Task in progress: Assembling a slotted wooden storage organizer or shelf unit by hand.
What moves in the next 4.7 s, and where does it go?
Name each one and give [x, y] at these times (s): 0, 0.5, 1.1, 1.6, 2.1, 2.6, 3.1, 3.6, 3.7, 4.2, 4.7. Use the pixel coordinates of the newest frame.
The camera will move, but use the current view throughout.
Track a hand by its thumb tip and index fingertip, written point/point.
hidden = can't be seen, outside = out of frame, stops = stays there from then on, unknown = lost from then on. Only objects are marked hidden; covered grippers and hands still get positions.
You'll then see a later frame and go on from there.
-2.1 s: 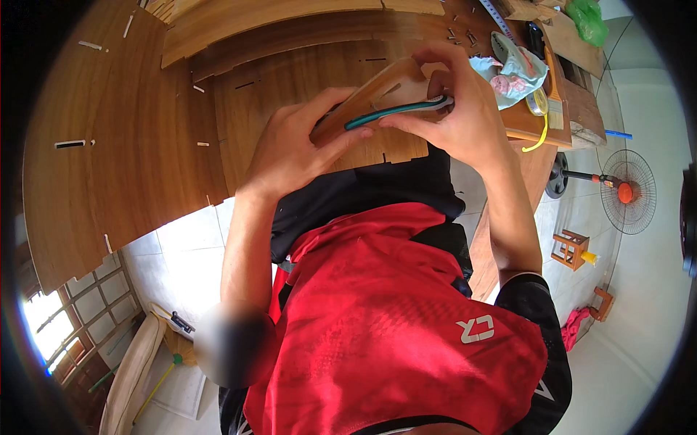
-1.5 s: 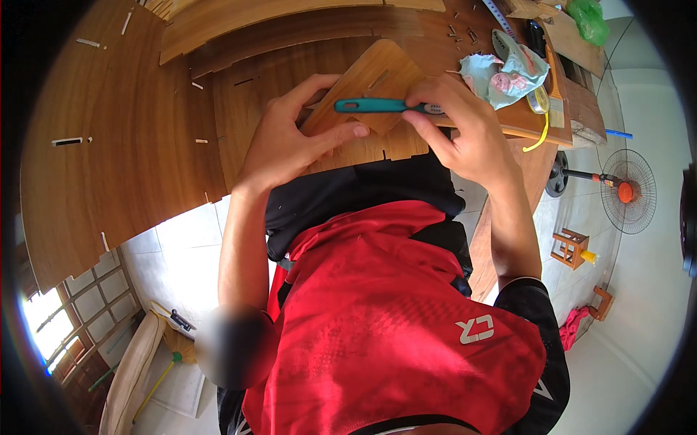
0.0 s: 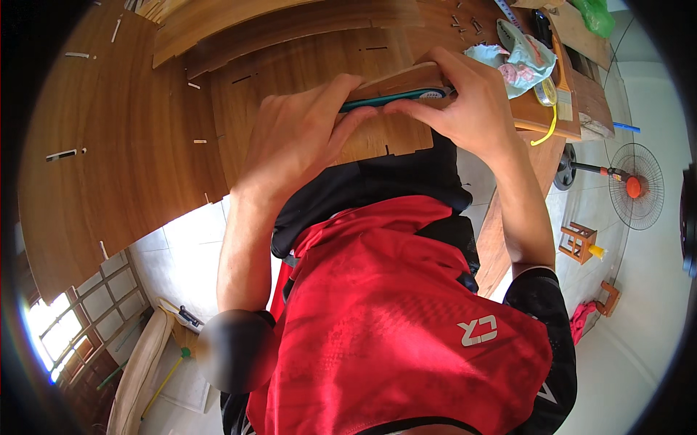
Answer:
L-shaped slotted wooden piece: [390, 87] [393, 69] [386, 63] [383, 65] [383, 68] [392, 75] [389, 75] [387, 66] [389, 67] [387, 69] [382, 84]
teal and white toothbrush: [392, 99] [392, 82] [386, 81] [384, 84] [393, 88] [396, 92] [393, 89] [389, 80] [390, 81] [389, 82] [380, 92]
left hand: [369, 114]/[357, 86] [369, 97]/[352, 72] [366, 97]/[346, 72] [364, 102]/[347, 70] [374, 111]/[359, 61] [367, 107]/[359, 70] [368, 101]/[360, 69] [365, 94]/[355, 64] [365, 96]/[358, 65] [366, 96]/[361, 64] [351, 99]/[363, 79]
right hand: [395, 108]/[420, 67] [394, 96]/[425, 57] [395, 92]/[417, 35] [404, 90]/[426, 72] [410, 94]/[436, 83] [404, 97]/[418, 42] [403, 96]/[421, 49] [400, 90]/[416, 51] [401, 91]/[417, 53] [395, 91]/[418, 55] [399, 100]/[413, 68]

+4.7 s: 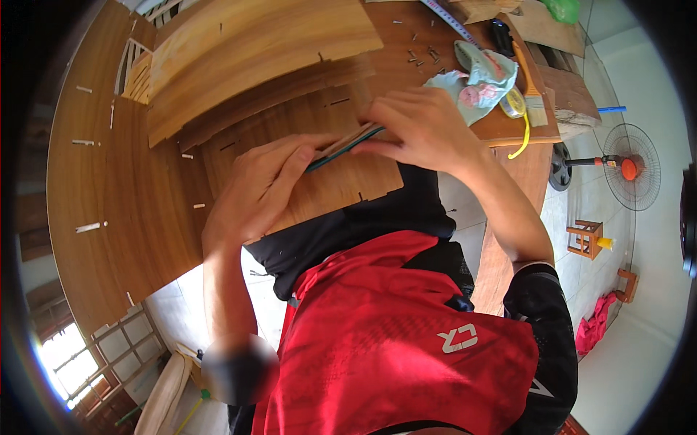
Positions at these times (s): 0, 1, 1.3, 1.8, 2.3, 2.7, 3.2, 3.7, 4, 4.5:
L-shaped slotted wooden piece: [343, 142] [398, 226] [424, 219] [448, 200] [339, 153] [333, 141] [338, 152] stops
teal and white toothbrush: [343, 149] [455, 210] [489, 225] [480, 214] [418, 139] [392, 147] [432, 135] [411, 135] [425, 101] [364, 93]
left hand: [317, 161]/[326, 141] [383, 225]/[375, 218] [440, 106]/[424, 101] [447, 206]/[442, 172] [324, 159]/[321, 143] [311, 150]/[318, 127] [314, 157]/[322, 134] stops
right hand: [362, 152]/[369, 121] [438, 227]/[426, 217] [469, 229]/[471, 220] [461, 209]/[470, 196] [400, 161]/[404, 146] [389, 148]/[379, 152] [434, 160]/[404, 126] [424, 150]/[421, 139] [431, 113]/[429, 99] [529, 60]/[534, 57]

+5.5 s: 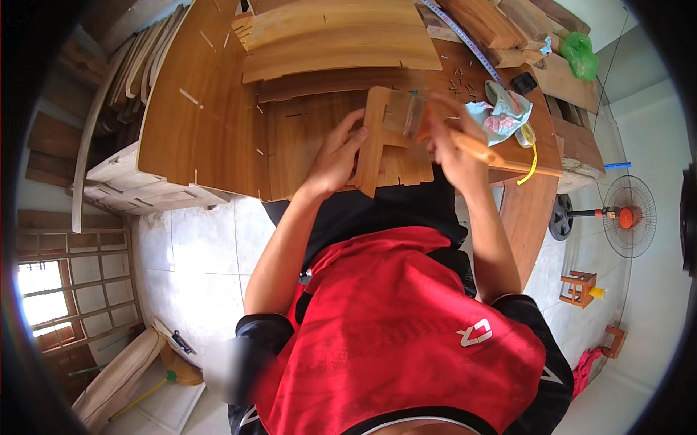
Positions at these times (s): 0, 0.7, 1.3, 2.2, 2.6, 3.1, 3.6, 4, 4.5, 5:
L-shaped slotted wooden piece: [384, 128] [384, 134] [381, 128] [385, 129] [388, 201] [382, 136] [350, 137] [371, 129] [390, 140] [399, 184]
orange-handled paintbrush: [441, 128] [437, 134] [406, 171] [583, 165] [486, 191] [464, 133] [453, 135] [429, 179] [435, 204] [472, 177]
left hand: [362, 130]/[369, 113] [364, 135]/[373, 120] [357, 130]/[361, 118] [362, 159]/[374, 163] [391, 181]/[385, 192] [349, 120]/[376, 84] [310, 103]/[352, 92] [339, 108]/[368, 93] [349, 124]/[372, 116] [401, 168]/[398, 138]
right hand: [419, 134]/[416, 127] [422, 127]/[418, 106] [403, 162]/[396, 140] [591, 185]/[580, 142] [510, 171]/[496, 139] [470, 148]/[471, 114] [470, 149]/[461, 115] [460, 205]/[444, 166] [464, 203]/[451, 186] [504, 190]/[482, 172]

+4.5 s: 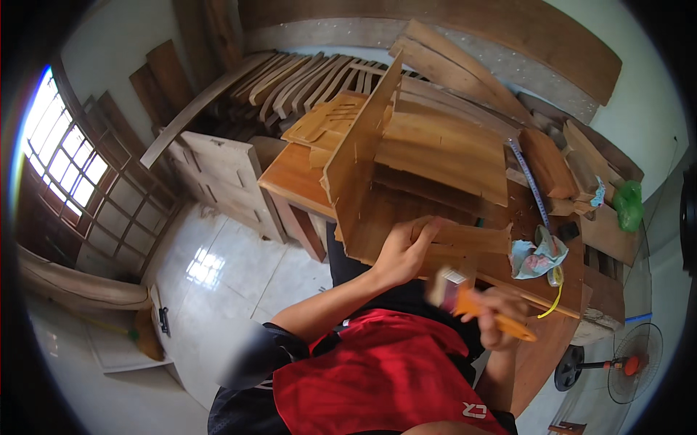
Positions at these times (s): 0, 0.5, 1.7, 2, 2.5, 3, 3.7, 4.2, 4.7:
L-shaped slotted wooden piece: [457, 245] [455, 273] [435, 238] [442, 237] [440, 251] [447, 248] [436, 227] [448, 222] [480, 275]
orange-handled paintbrush: [470, 301] [504, 285] [481, 266] [457, 292] [493, 236] [497, 231] [509, 243] [520, 271] [557, 279]
left hand: [437, 223]/[451, 225] [460, 262]/[465, 242] [445, 260]/[455, 266] [447, 248]/[474, 258] [461, 255]/[448, 285] [460, 260]/[448, 283] [454, 254]/[444, 268] [415, 206]/[435, 227] [450, 235]/[448, 223]
right hand: [492, 305]/[486, 292] [524, 299]/[511, 285] [482, 284]/[483, 275] [477, 298]/[479, 287] [496, 268]/[497, 248] [515, 255]/[509, 234] [494, 284]/[497, 269] [528, 292]/[537, 276] [573, 306]/[578, 286]

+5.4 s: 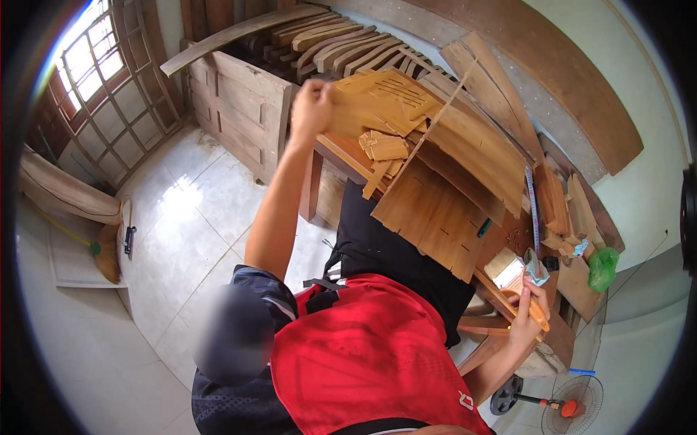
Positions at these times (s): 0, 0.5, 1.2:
L-shaped slotted wooden piece: [351, 112] [362, 131] hidden
orange-handled paintbrush: [516, 287] [500, 277] [442, 227]
left hand: [332, 85]/[327, 87] [357, 120]/[350, 112] [516, 105]/[497, 72]
right hand: [526, 292]/[525, 285] [506, 285]/[506, 277] [450, 250]/[446, 235]

